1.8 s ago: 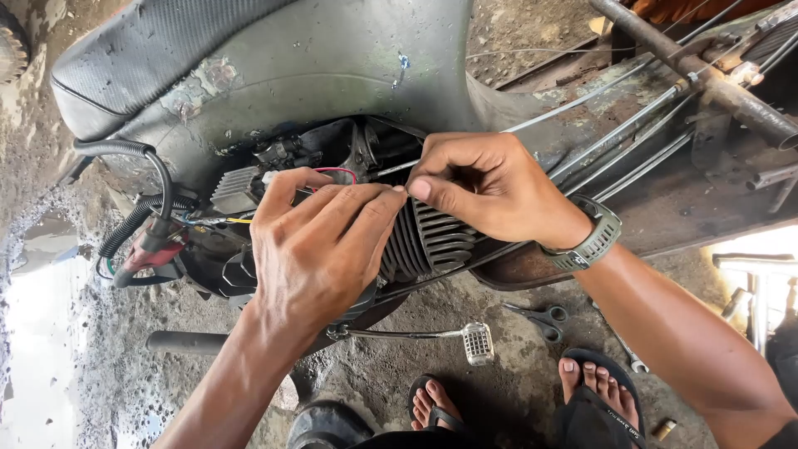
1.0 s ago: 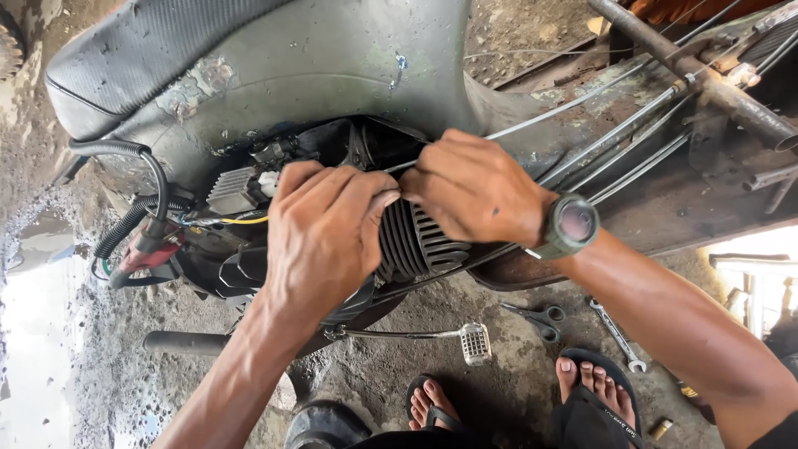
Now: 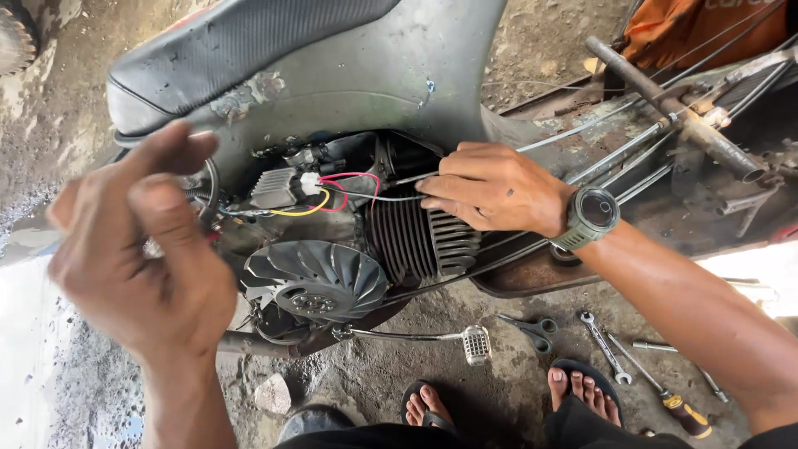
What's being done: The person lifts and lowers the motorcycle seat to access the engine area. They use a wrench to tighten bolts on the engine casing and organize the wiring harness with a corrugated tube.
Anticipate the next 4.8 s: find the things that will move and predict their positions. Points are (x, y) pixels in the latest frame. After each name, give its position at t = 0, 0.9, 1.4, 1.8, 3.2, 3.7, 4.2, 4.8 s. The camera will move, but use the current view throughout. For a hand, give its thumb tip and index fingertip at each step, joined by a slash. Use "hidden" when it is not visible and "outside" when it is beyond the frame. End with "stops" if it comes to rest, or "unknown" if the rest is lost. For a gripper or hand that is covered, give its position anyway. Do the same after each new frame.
thin black wire: (384, 198) (365, 192) (365, 192) (365, 192) hidden hidden hidden hidden
left hand: (161, 184)/(179, 128) outside outside outside outside outside outside outside
right hand: (423, 206)/(422, 189) (447, 58)/(424, 67) outside outside unknown

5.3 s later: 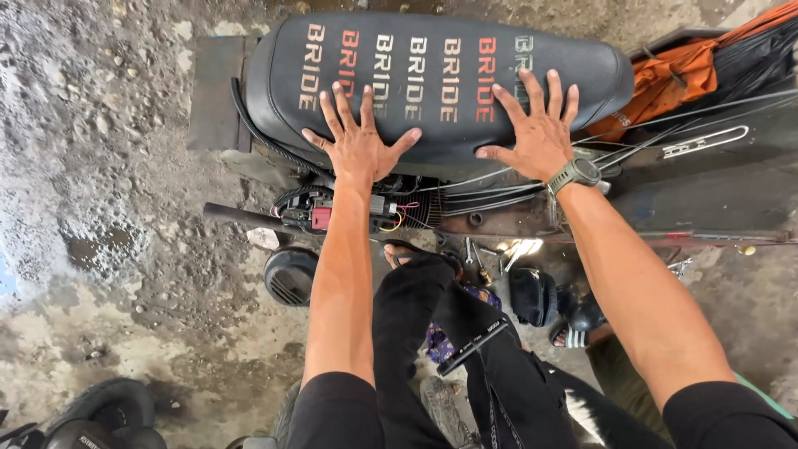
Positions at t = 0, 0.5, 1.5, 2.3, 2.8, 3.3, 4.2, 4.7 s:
right hand: (477, 154)/(494, 87) (478, 149)/(494, 82) (461, 172)/(468, 173) (422, 189)/(425, 194) (425, 190)/(428, 194) (427, 193)/(428, 193) (440, 191)/(442, 196) (441, 192)/(453, 200)

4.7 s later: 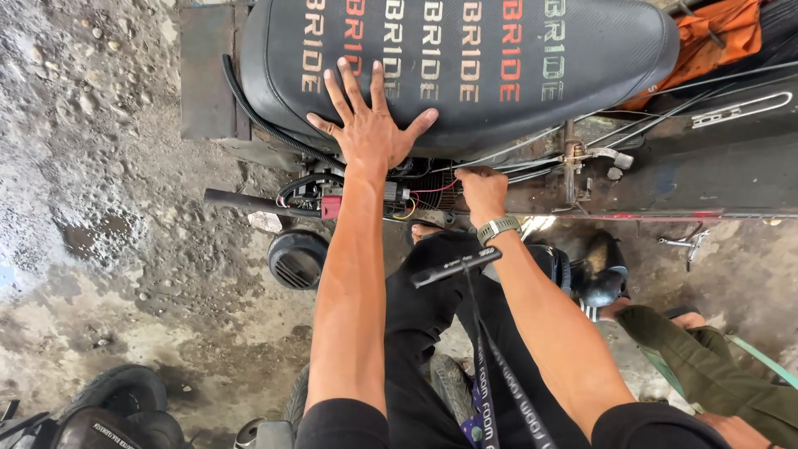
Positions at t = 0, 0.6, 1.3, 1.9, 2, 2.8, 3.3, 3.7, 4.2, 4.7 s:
red wire: (434, 190) (434, 190) (431, 197) (431, 183) (432, 188) (429, 196) (432, 183) (430, 201) (439, 180) (436, 167)
left hand: (436, 108)/(372, 58) (435, 107)/(372, 58) (433, 121)/(371, 73) (432, 104)/(370, 53) (433, 106)/(370, 53) (431, 126)/(371, 76) (432, 116)/(371, 66) (429, 123)/(370, 73) (435, 93)/(375, 46) (435, 91)/(374, 44)
right hand: (458, 169)/(471, 178) (458, 171)/(476, 184) (455, 178)/(464, 186) (455, 168)/(467, 177) (455, 170)/(465, 178) (452, 176)/(466, 185) (458, 175)/(468, 189) (452, 179)/(466, 195) (461, 164)/(463, 168) (462, 149)/(458, 152)

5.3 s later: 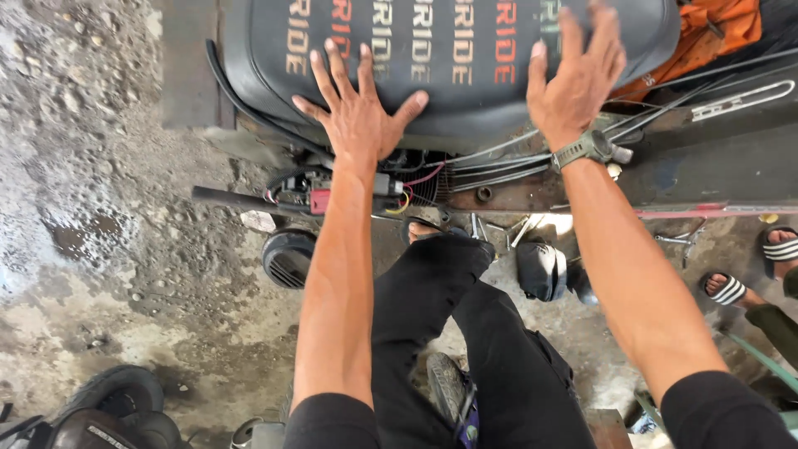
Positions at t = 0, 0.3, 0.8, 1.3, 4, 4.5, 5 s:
right hand: (546, 43)/(559, 19) (546, 44)/(543, 24) (551, 47)/(548, 29) (546, 49)/(544, 27) (524, 62)/(559, 17) (531, 42)/(560, 10) (543, 32)/(557, 6)

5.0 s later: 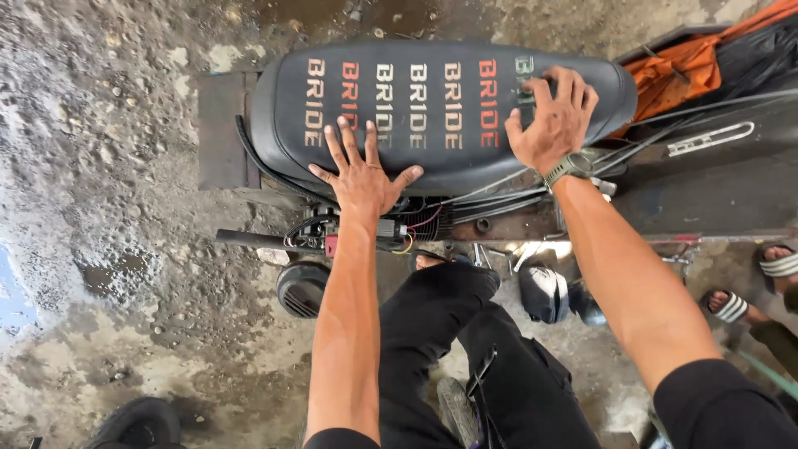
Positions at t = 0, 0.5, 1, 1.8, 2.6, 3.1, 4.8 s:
left hand: (421, 166)/(367, 121) (424, 167)/(369, 123) (423, 163)/(368, 118) (425, 171)/(371, 127) (417, 192)/(363, 146) (423, 214)/(369, 169) (419, 164)/(365, 121)
right hand: (518, 111)/(527, 90) (519, 113)/(528, 94) (519, 106)/(528, 87) (521, 120)/(528, 98) (512, 145)/(517, 118) (519, 170)/(524, 146) unknown

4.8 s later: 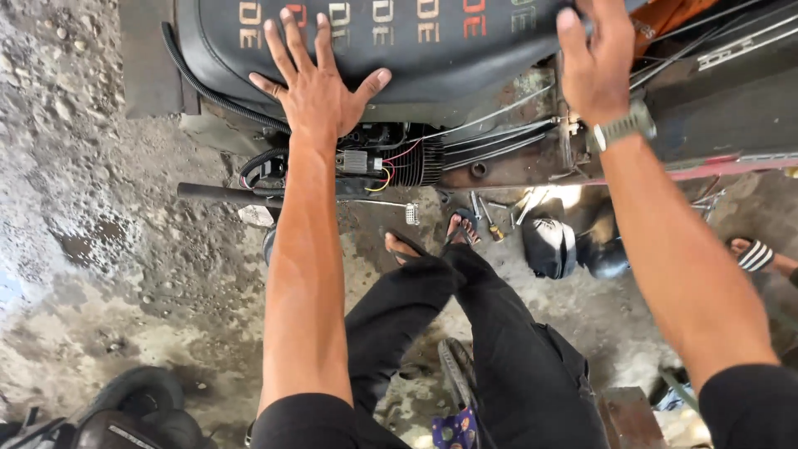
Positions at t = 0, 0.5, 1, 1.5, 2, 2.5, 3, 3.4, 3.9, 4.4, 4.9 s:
spark plug: hidden hidden hidden (554, 192) (553, 196) (458, 159) (446, 155) stops
left hand: (388, 70)/(318, 17) (388, 74)/(322, 13) (481, 178)/(486, 150) (508, 187)/(509, 186) (437, 188)/(432, 181) (431, 189)/(432, 185) (414, 182)/(427, 170) (414, 180)/(430, 169) (417, 177)/(427, 175) stops

